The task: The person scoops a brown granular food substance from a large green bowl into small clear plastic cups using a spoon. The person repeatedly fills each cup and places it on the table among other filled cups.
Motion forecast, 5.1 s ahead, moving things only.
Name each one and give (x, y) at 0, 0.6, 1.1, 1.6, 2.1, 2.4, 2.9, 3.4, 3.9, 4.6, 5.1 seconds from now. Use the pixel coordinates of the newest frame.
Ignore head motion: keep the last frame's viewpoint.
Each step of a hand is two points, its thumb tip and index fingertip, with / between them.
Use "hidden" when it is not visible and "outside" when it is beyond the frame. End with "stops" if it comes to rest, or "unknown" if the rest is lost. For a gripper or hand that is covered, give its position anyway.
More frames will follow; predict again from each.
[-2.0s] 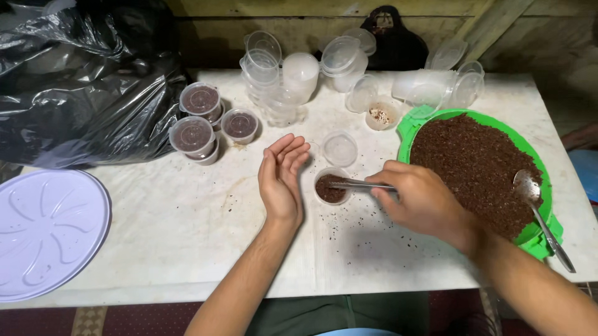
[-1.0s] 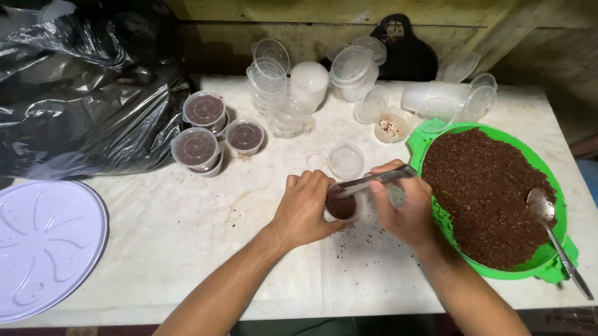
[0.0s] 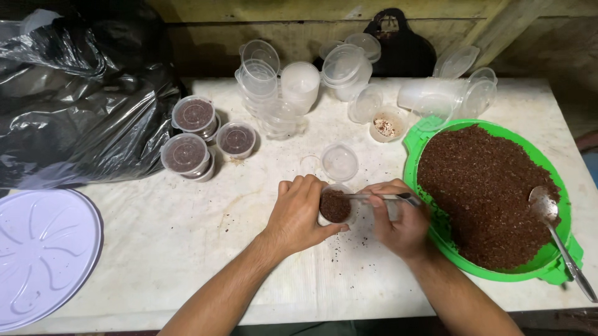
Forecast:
small metal tongs: (376, 196) (375, 197) (373, 205) (375, 207) (372, 210) (374, 206) (375, 203) (383, 210) (385, 206) (382, 212) (388, 212)
right hand: (375, 196)/(375, 194) (373, 197)/(374, 193) (366, 203)/(365, 201) (366, 206)/(365, 205) (361, 209)/(361, 206) (364, 205)/(364, 202) (368, 202)/(367, 199) (373, 210)/(373, 204) (379, 206)/(377, 200) (371, 210)/(367, 206) (383, 212)/(383, 207)

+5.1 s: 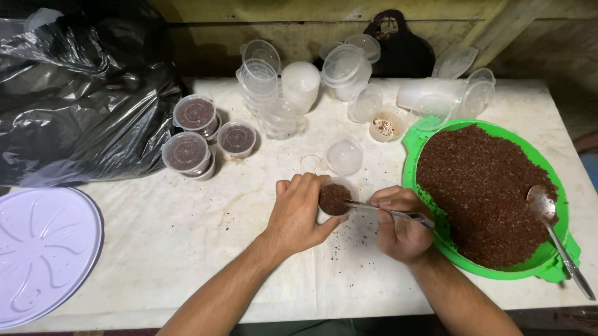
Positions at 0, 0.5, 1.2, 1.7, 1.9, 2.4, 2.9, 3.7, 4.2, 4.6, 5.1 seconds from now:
small metal tongs: (388, 211) (385, 208) (390, 204) (392, 204) (393, 203) (392, 202) (392, 201) (392, 201) (393, 199) (379, 214) (386, 209)
left hand: (337, 220)/(328, 183) (340, 227)/(329, 175) (340, 218)/(328, 176) (339, 218)/(328, 176) (342, 217)/(328, 173) (342, 218)/(329, 175) (339, 224)/(328, 177) (342, 226)/(330, 188) (345, 222)/(328, 194) stops
right hand: (382, 211)/(383, 206) (382, 209)/(382, 203) (389, 204)/(391, 200) (391, 203)/(393, 198) (390, 203)/(393, 198) (390, 202)/(392, 197) (391, 200)/(393, 196) (391, 200)/(393, 195) (390, 199)/(393, 195) (363, 206)/(361, 203) (382, 210)/(387, 205)

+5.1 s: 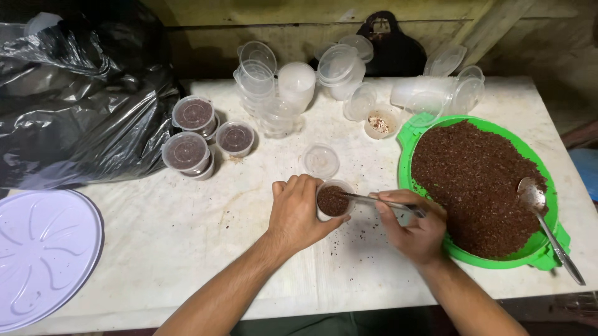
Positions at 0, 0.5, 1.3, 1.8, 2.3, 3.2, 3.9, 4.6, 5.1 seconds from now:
small metal tongs: (383, 203) (384, 218) (363, 209) (366, 211) (453, 202) (482, 206) (473, 181) (457, 183) (461, 190)
left hand: (345, 218)/(322, 190) (348, 220)/(319, 192) (348, 219)/(318, 191) (344, 220)/(320, 190) (326, 196)/(322, 185) (424, 207)/(416, 199) (424, 211)/(414, 203) stops
right hand: (379, 203)/(383, 198) (383, 228)/(387, 215) (386, 221)/(372, 211) (383, 224)/(373, 214) (467, 219)/(466, 205) (490, 211)/(489, 210) (485, 196)/(485, 187) (470, 193)/(469, 191) (475, 199)/(469, 193)

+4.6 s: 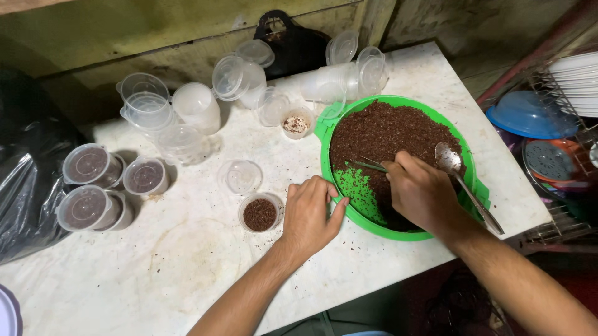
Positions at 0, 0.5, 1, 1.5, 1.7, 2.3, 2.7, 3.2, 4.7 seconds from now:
small metal tongs: (376, 166) (384, 171) (389, 168) (392, 166) (396, 166) (408, 167) (402, 170) (360, 177) (286, 204)
left hand: (347, 202)/(334, 199) (347, 202)/(334, 199) (346, 202)/(334, 199) (329, 173)/(333, 164) (316, 154)/(333, 140) (329, 141)/(358, 129) (333, 146)/(365, 136) (290, 159)/(326, 144) (235, 206)/(193, 168)
right hand: (388, 173)/(388, 171) (397, 176)/(391, 171) (404, 175)/(397, 168) (416, 177)/(407, 172) (421, 176)/(410, 169) (433, 174)/(421, 170) (424, 177)/(411, 174) (378, 181)/(368, 181) (306, 211)/(305, 205)

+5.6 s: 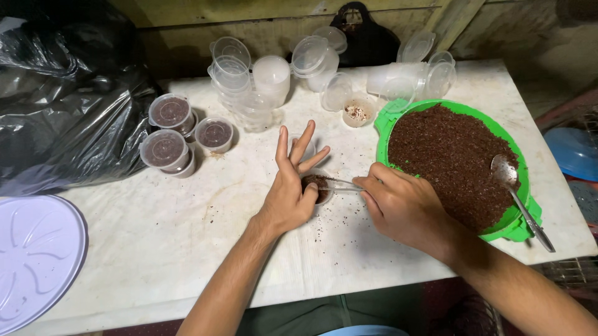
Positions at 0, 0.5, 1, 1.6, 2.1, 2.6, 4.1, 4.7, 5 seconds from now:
small metal tongs: (346, 185) (347, 185) (343, 185) (340, 186) (333, 165) (357, 178) (368, 178) (353, 177) (350, 180)
left hand: (311, 186)/(287, 128) (310, 175)/(296, 129) (293, 180)/(306, 142) (318, 217)/(298, 179) (322, 206)/(303, 176) (334, 211)/(303, 179) (322, 211)/(300, 173) (322, 213)/(302, 179) (323, 210)/(302, 177)
right hand: (364, 193)/(361, 187) (366, 193)/(362, 186) (363, 192)/(357, 187) (357, 189)/(357, 190) (332, 170)/(329, 159) (355, 177)/(357, 172) (362, 175)/(366, 172) (341, 177)/(348, 176) (341, 181)/(346, 178)

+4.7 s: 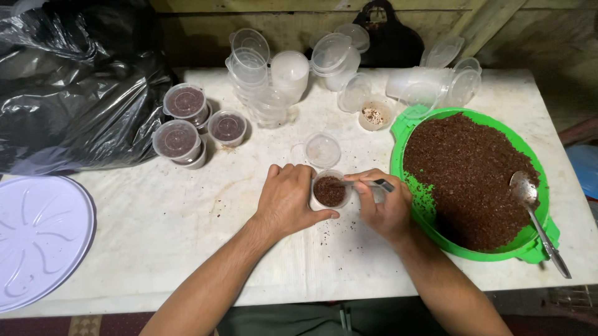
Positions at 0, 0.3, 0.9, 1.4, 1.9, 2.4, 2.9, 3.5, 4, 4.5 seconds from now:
small metal tongs: (366, 184) (363, 187) (365, 183) (372, 186) (367, 186) (372, 188) (356, 193) (365, 190) (361, 201) (369, 187)
right hand: (354, 182)/(361, 182) (354, 187)/(359, 185) (357, 179)/(362, 178) (363, 183)/(370, 181) (363, 181)/(368, 180) (367, 186)/(372, 183) (349, 191)/(354, 189) (354, 191)/(360, 187) (348, 200)/(351, 197) (359, 186)/(365, 184)

